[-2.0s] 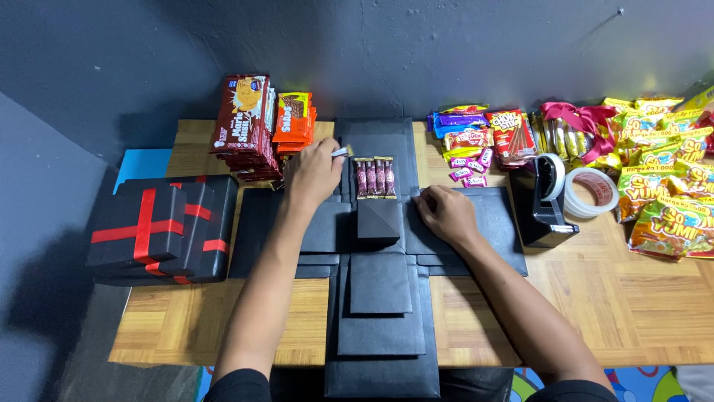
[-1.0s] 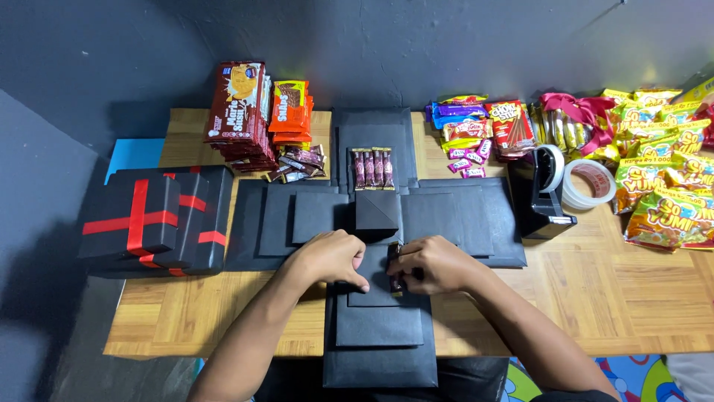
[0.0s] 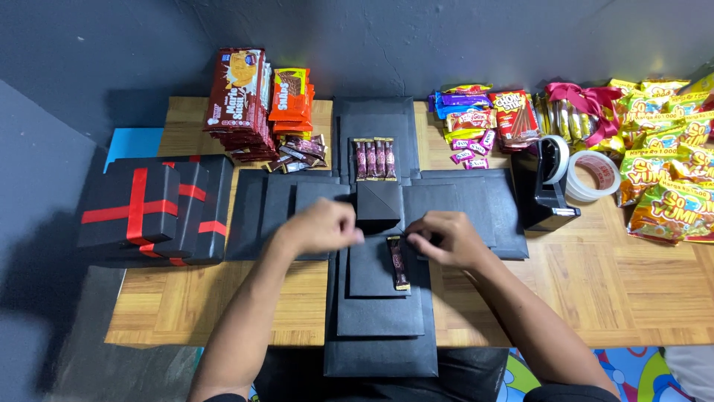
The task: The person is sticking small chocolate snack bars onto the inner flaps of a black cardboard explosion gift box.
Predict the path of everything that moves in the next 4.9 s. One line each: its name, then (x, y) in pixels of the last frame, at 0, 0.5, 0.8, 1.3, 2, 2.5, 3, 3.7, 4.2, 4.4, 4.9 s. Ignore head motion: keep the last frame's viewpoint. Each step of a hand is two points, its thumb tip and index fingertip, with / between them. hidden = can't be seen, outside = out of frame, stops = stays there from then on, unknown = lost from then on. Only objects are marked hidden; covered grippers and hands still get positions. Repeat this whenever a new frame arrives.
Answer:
purple chocolate bar with gold ends: hidden hidden hidden (347, 223) (382, 280) (376, 267) (371, 257) (382, 267) stops
left hand: (359, 243)/(347, 244) (297, 159)/(307, 146) (298, 161)/(303, 150) (342, 223)/(344, 220) (387, 299)/(370, 267) (373, 272)/(373, 267) (371, 260)/(364, 252) (385, 281)/(382, 250) (386, 280)/(384, 249) (384, 290)/(380, 256) (383, 293)/(381, 255)
right hand: (410, 240)/(404, 234) (414, 224)/(410, 222) (414, 222)/(410, 222) (408, 244)/(407, 241) (405, 258)/(403, 250) (400, 262)/(397, 253) (401, 264)/(396, 252) (399, 280)/(400, 256) (396, 283)/(396, 255) (398, 279)/(397, 255) (395, 282)/(396, 261)

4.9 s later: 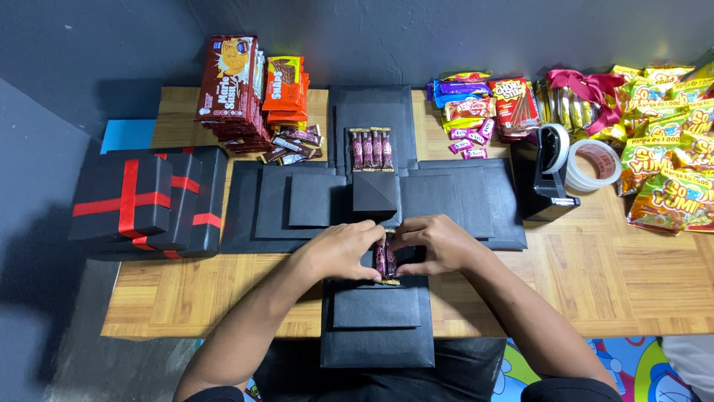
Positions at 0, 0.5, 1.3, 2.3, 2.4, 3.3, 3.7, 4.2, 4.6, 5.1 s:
piece of clear tape: hidden hidden hidden (550, 179) (563, 182) (557, 185) (557, 184) (568, 202) (566, 211) (559, 211)
left hand: (379, 283)/(377, 246) (381, 283)/(380, 244) (369, 238)/(364, 238) (349, 243)/(331, 208) stops
right hand: (391, 273)/(393, 252) (392, 272)/(393, 251) (396, 250)/(403, 246) (559, 176)/(562, 173) (576, 181)/(577, 180) (566, 185)/(564, 192) (567, 187)/(571, 187) (571, 203)/(594, 195) (573, 212)/(588, 207) (563, 214)/(573, 212)

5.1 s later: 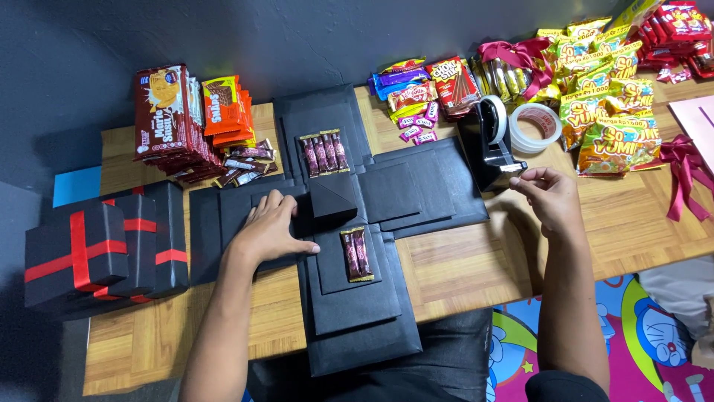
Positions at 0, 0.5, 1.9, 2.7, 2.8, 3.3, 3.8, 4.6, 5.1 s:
piece of clear tape: (510, 179) (510, 179) (357, 246) (359, 234) (357, 236) (356, 244) (358, 250) stops
left hand: (317, 250)/(294, 220) (314, 251)/(294, 220) (351, 251)/(347, 254) (347, 242)/(350, 246) (346, 241)/(350, 246) (348, 247)/(345, 252) (349, 253)/(347, 261) (346, 254)/(343, 267) (345, 258)/(342, 267)
right hand: (513, 180)/(523, 177) (509, 179)/(514, 173) (362, 245)/(354, 254) (374, 230)/(368, 225) (368, 236)/(365, 235) (362, 248)/(365, 253) stops

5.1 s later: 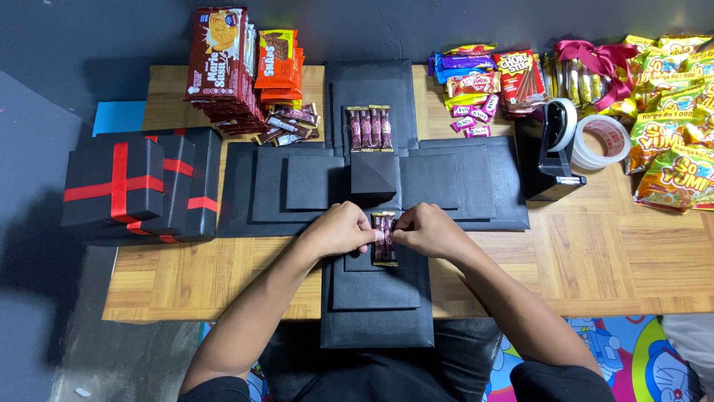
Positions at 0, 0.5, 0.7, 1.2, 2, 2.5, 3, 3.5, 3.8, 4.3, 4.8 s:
purple chocolate bar with gold ends: hidden hidden hidden hidden hidden hidden hidden (345, 224) (362, 237) stops
left hand: (378, 238)/(372, 246) (380, 238)/(372, 246) (382, 238)/(370, 250) (384, 236)/(371, 252) (331, 194)/(336, 200) (282, 136)/(296, 129) (282, 131)/(291, 125) (345, 228)/(350, 221) (359, 238)/(357, 233) (361, 242)/(359, 225) (290, 133)/(299, 130)
right hand: (392, 234)/(397, 241) (393, 234)/(402, 244) (390, 234)/(400, 241) (392, 234)/(398, 241) (419, 190)/(425, 197) (429, 179)/(435, 182) (424, 182)/(429, 185) (421, 186)/(426, 189) stops

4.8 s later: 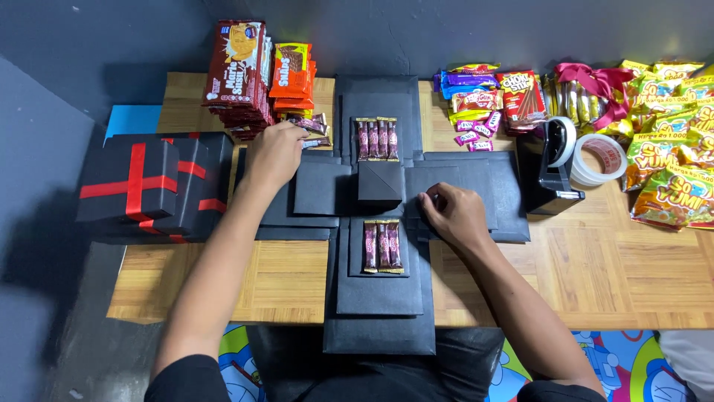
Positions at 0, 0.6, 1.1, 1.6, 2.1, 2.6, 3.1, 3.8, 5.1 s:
purple chocolate bar with gold ends: hidden hidden (327, 186) (355, 241) stops
left hand: (300, 141)/(309, 139) (306, 148)/(308, 143) (321, 185)/(330, 186) (347, 246)/(354, 247) (350, 257)/(357, 251) (356, 259)/(359, 253) (356, 258)/(360, 252) (351, 259)/(357, 254) (355, 270)/(357, 249)
right hand: (423, 196)/(427, 200) (423, 197)/(426, 202) (419, 201)/(421, 204) (406, 212)/(409, 211) (394, 259)/(381, 249) (389, 262)/(375, 252) (387, 265)/(376, 252) (393, 268)/(371, 262) (388, 274)/(376, 268)

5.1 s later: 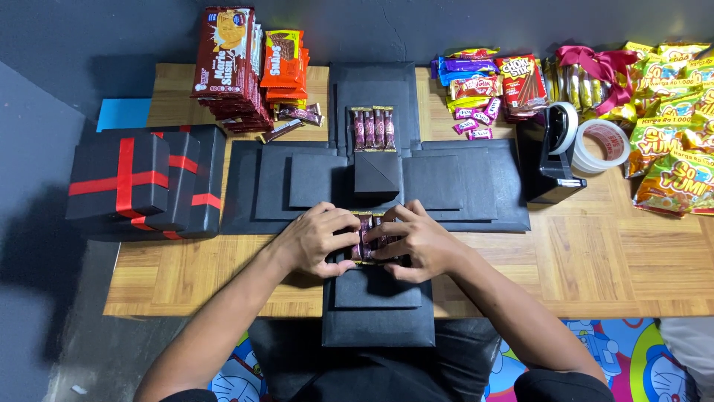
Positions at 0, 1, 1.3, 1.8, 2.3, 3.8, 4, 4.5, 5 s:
left hand: (353, 263)/(355, 242) (356, 261)/(353, 244) (356, 262)/(354, 245) (353, 259)/(352, 243) (351, 258)/(352, 243) (348, 251)/(348, 240) (332, 218)/(332, 219) (331, 206)/(331, 202) (330, 204)/(330, 200)
right hand: (386, 267)/(374, 261) (386, 266)/(371, 253) (377, 265)/(373, 253) (367, 263)/(372, 253) (369, 257)/(378, 256) (379, 261)/(381, 257) (384, 251)/(390, 245) (570, 165)/(572, 163) (575, 175)/(572, 173)

